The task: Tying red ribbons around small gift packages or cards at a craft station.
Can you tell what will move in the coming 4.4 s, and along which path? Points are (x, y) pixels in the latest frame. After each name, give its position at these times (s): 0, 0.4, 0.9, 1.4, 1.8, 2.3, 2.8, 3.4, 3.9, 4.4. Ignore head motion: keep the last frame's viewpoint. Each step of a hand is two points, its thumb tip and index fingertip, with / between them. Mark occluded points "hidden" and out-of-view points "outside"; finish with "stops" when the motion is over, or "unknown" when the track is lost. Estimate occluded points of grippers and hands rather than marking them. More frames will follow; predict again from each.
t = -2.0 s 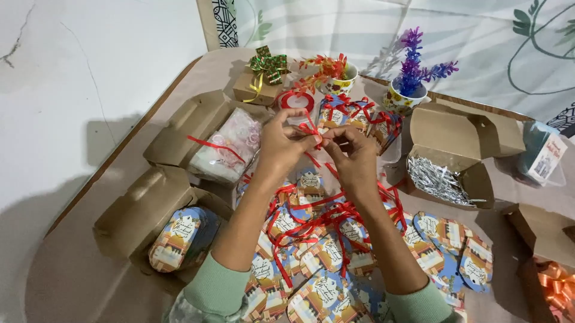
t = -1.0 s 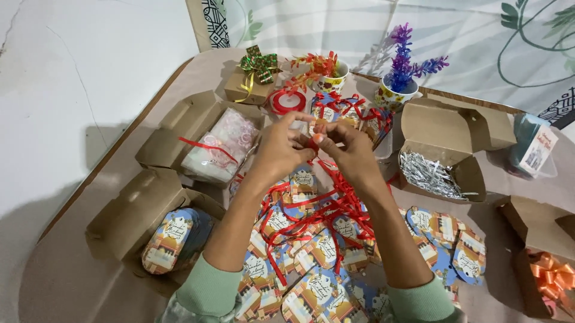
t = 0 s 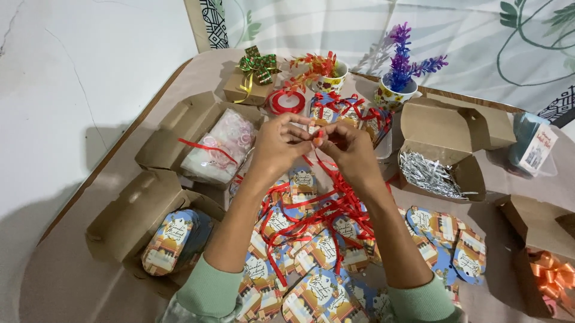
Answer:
left hand: (313, 147)/(313, 121) (314, 146)/(314, 122) (312, 147)/(312, 129) (314, 144)/(310, 117) (315, 142)/(316, 128) (312, 144)/(310, 133) (314, 146)/(312, 132) (310, 134)/(303, 124) (314, 142)/(312, 127) (317, 148)/(320, 129)
right hand: (314, 142)/(312, 134) (321, 138)/(319, 137) (321, 138)/(319, 140) (327, 136)/(327, 139) (323, 140)/(320, 135) (316, 144)/(315, 136) (315, 155)/(318, 148) (316, 142)/(320, 117) (325, 143)/(330, 117) (317, 159)/(321, 124)

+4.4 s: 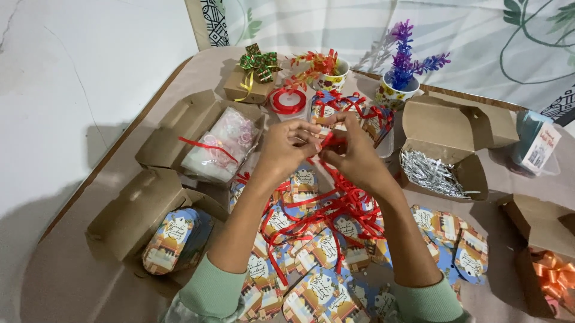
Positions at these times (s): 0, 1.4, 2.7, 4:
small red ribbon bow: (325, 140) (318, 136) (322, 158) (305, 178)
left hand: (318, 147)/(321, 127) (320, 143)/(321, 136) (319, 160)/(316, 149) (290, 179)/(302, 179)
right hand: (318, 157)/(322, 123) (326, 136)/(324, 133) (446, 160)/(441, 168) (413, 179)/(426, 179)

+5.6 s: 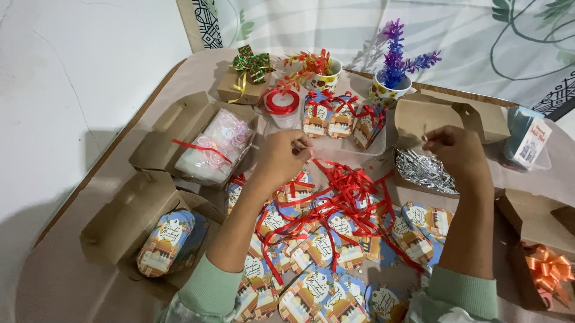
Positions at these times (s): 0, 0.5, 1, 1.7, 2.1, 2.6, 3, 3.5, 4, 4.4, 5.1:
small red ribbon bow: (294, 183) (294, 183) (294, 183) (294, 183) (294, 183) (294, 183) (298, 182) (302, 154) (302, 141) (307, 139) (308, 136)
silver twist tie: (424, 134) (332, 136) (313, 135) (307, 138) (311, 148) (311, 148) (309, 148) (308, 151) (304, 138) (303, 130) (305, 133)
left hand: (312, 153)/(312, 149) (327, 137)/(326, 127) (311, 126)/(311, 125) (303, 128)/(303, 128) (292, 177)/(290, 181) (291, 184)/(285, 176) (297, 188)/(289, 174) (296, 158)/(297, 153) (298, 137)/(298, 129) (305, 137)/(299, 122) (303, 135)/(298, 117)
right hand: (429, 144)/(424, 142) (340, 141)/(335, 139) (318, 144)/(313, 143) (313, 149)/(308, 148) (321, 156)/(317, 155) (320, 157)/(315, 155) (320, 158)/(314, 157) (315, 161)/(310, 159) (309, 149)/(307, 145) (310, 145)/(310, 141) (309, 143)/(311, 138)

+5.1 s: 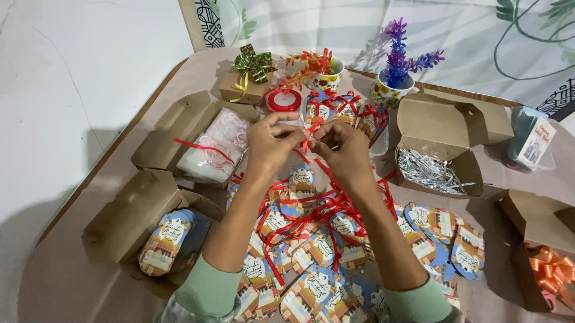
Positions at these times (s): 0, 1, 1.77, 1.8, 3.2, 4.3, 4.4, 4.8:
small red ribbon bow: (309, 135) (320, 138) (320, 145) (321, 145) (323, 141) (323, 140) (323, 140) (329, 142)
silver twist tie: (306, 132) (319, 136) (327, 134) (327, 134) (330, 126) stops
left hand: (304, 134)/(299, 116) (310, 142)/(309, 109) (321, 150)/(327, 118) (321, 150)/(327, 118) (324, 143)/(325, 119) (325, 145)/(322, 120) (324, 145)/(323, 121) (330, 147)/(330, 121)
right hand: (309, 142)/(312, 138) (335, 131)/(329, 132) (324, 141)/(325, 138) (325, 141)/(325, 139) (326, 135)/(325, 138) (322, 132)/(320, 135) (323, 133)/(322, 135) (333, 126)/(328, 133)

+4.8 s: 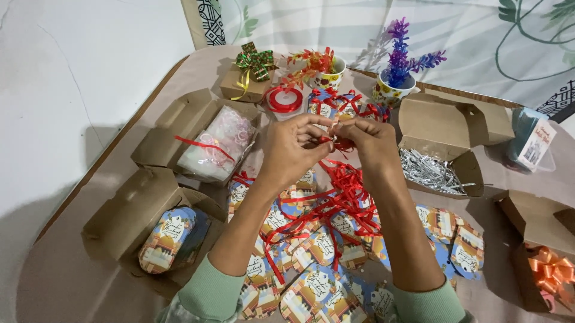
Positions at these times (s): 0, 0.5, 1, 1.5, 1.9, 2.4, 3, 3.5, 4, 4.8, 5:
small red ribbon bow: (331, 141) (324, 140) (323, 138) (331, 134) (326, 144) (323, 152) (321, 154) (316, 153) (318, 153) (319, 142) (319, 140)
silver twist tie: (333, 126) (327, 127) (328, 126) (336, 124) (329, 134) hidden hidden hidden hidden (317, 136) (316, 135)
blue and brown printed gift tag: (305, 183) (305, 183) (305, 183) (305, 183) (305, 183) (305, 181) (314, 151) (315, 140) (315, 144) (312, 148) (312, 149)
left hand: (332, 146)/(333, 120) (324, 141)/(321, 119) (324, 143)/(320, 111) (303, 158)/(297, 154) (298, 187)/(291, 173) (299, 187)/(290, 171) (306, 141)/(306, 131) (315, 140)/(316, 131) (312, 144)/(319, 137) (306, 135)/(312, 126) (308, 133)/(312, 126)
right hand: (335, 124)/(330, 132) (324, 130)/(322, 133) (324, 128)/(320, 129) (334, 125)/(331, 127) (328, 134)/(324, 137) (326, 141)/(323, 144) (319, 144)/(316, 147) (320, 144)/(317, 145) (322, 145)/(318, 144) (315, 147)/(314, 130) (316, 146)/(313, 133)

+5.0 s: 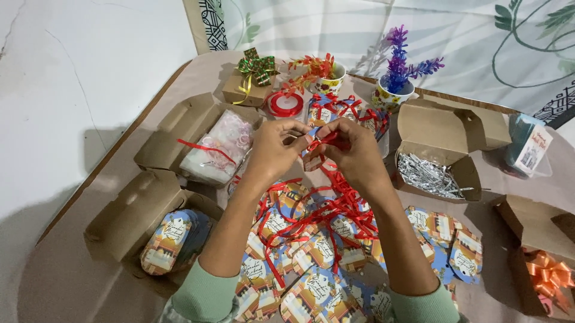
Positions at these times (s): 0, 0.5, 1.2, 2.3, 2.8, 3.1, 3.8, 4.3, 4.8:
small red ribbon bow: (319, 144) (321, 143) (322, 146) (327, 146) (326, 141) (326, 141) (322, 136) (323, 133) (311, 131)
blue and brown printed gift tag: (313, 152) (314, 159) (313, 165) (313, 165) (314, 161) (315, 161) (312, 158) (315, 162) (309, 156)
left hand: (308, 137)/(312, 130) (312, 134)/(318, 135) (314, 144)/(317, 134) (319, 151)/(316, 137) (317, 145)/(315, 132) (318, 144)/(318, 133) (310, 133)/(313, 131) (321, 137)/(317, 130) (308, 131)/(308, 126)

